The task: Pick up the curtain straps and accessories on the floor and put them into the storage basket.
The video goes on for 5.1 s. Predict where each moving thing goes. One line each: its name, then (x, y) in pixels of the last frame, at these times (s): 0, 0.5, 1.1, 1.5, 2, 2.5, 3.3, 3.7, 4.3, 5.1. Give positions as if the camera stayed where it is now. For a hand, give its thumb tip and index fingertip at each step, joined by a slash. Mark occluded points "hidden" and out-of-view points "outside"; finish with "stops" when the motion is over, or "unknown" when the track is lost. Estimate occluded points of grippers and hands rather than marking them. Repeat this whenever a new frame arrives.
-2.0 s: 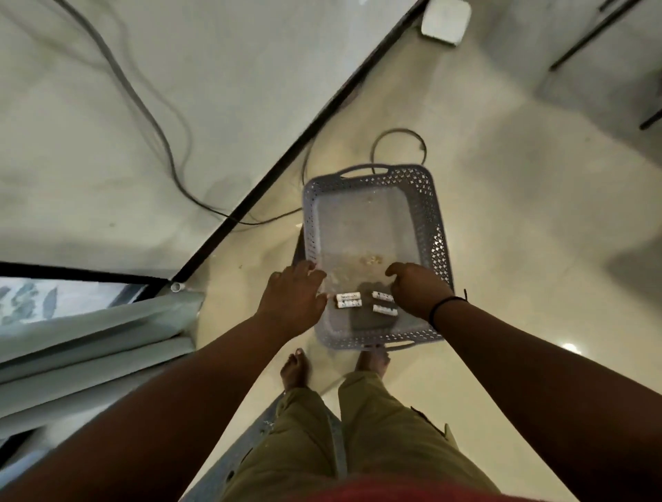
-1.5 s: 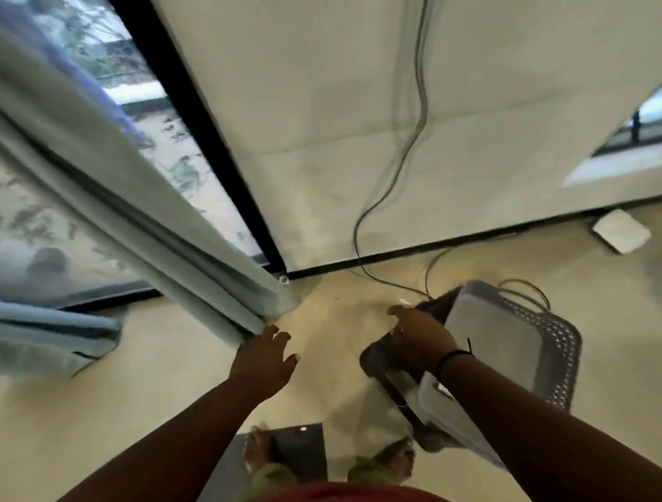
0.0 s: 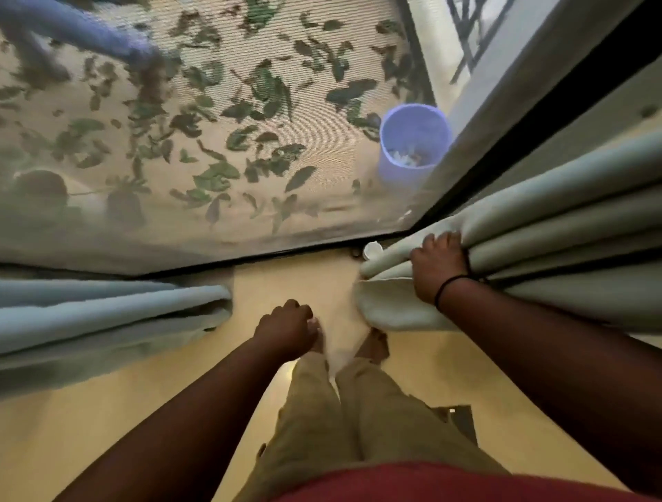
black ring strap: (356, 252) (356, 252) (356, 252) (356, 252) (355, 252) (345, 299) (371, 383) outside outside outside
small white plastic ring: (420, 248) (420, 248) (420, 248) (420, 248) (418, 251) (373, 306) (419, 412) outside outside outside
gray-green curtain: (548, 243) (494, 262) (459, 274) stops
left hand: (319, 323)/(311, 310) (339, 283)/(331, 272) (351, 269)/(349, 259) (350, 268)/(351, 259) (348, 261)/(355, 257) (343, 306)/(342, 299) (367, 396)/(378, 371) outside outside outside

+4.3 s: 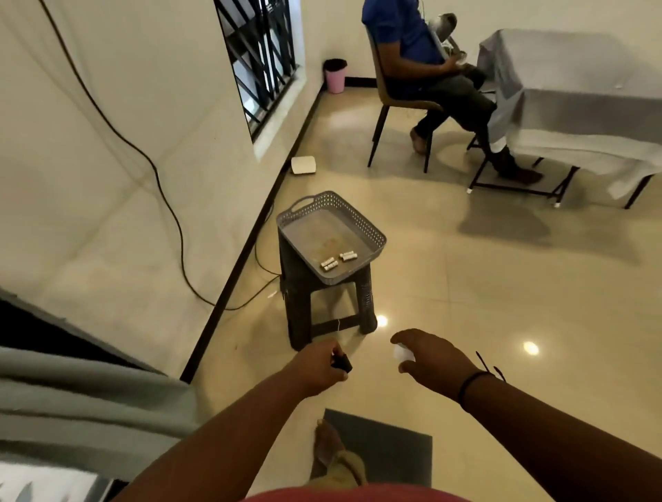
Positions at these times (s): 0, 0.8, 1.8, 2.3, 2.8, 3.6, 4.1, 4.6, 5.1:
black ring strap: (341, 362) (317, 237) (321, 254) stops
small white plastic ring: (403, 353) (363, 217) hidden hidden hidden hidden hidden hidden hidden
white cup: (144, 450) (144, 450) (144, 450) (144, 450) (144, 450) (144, 450) (144, 450) (154, 433) (167, 389)
gray-green curtain: (88, 409) (88, 409) (88, 409) outside outside outside outside outside outside
left hand: (346, 375)/(343, 356) (322, 240)/(316, 234) (321, 239)/(317, 242) (122, 353)/(110, 339) outside/(24, 492) outside (119, 500)/outside (131, 498)/(126, 500) (142, 436)/(140, 443)
right hand: (400, 366)/(392, 338) (363, 229)/(356, 223) (346, 241)/(343, 236) (223, 305)/(212, 294) (158, 366)/(147, 362) (141, 436)/(133, 437) (157, 439)/(146, 446) (161, 429)/(164, 430) (171, 399)/(174, 384)

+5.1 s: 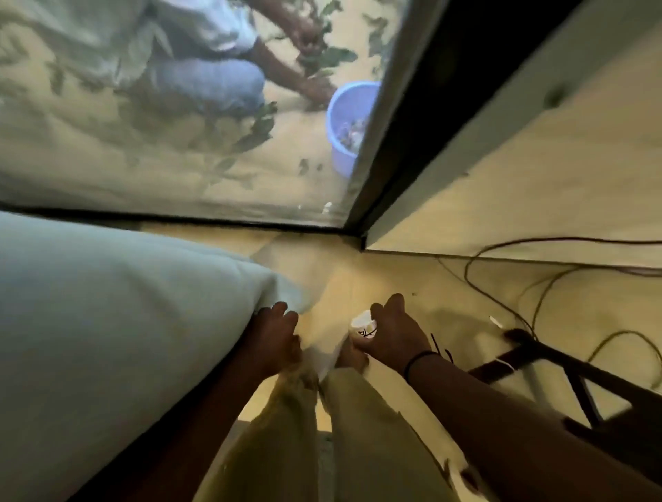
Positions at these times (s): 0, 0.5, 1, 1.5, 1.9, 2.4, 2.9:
white cup: (364, 325) outside outside outside outside outside outside
gray-green curtain: (114, 331) outside (453, 440) stops
left hand: (303, 331)/(296, 319) (385, 438)/(383, 383) outside outside outside outside outside
right hand: (352, 338)/(371, 323) outside/(542, 458) outside outside outside outside outside

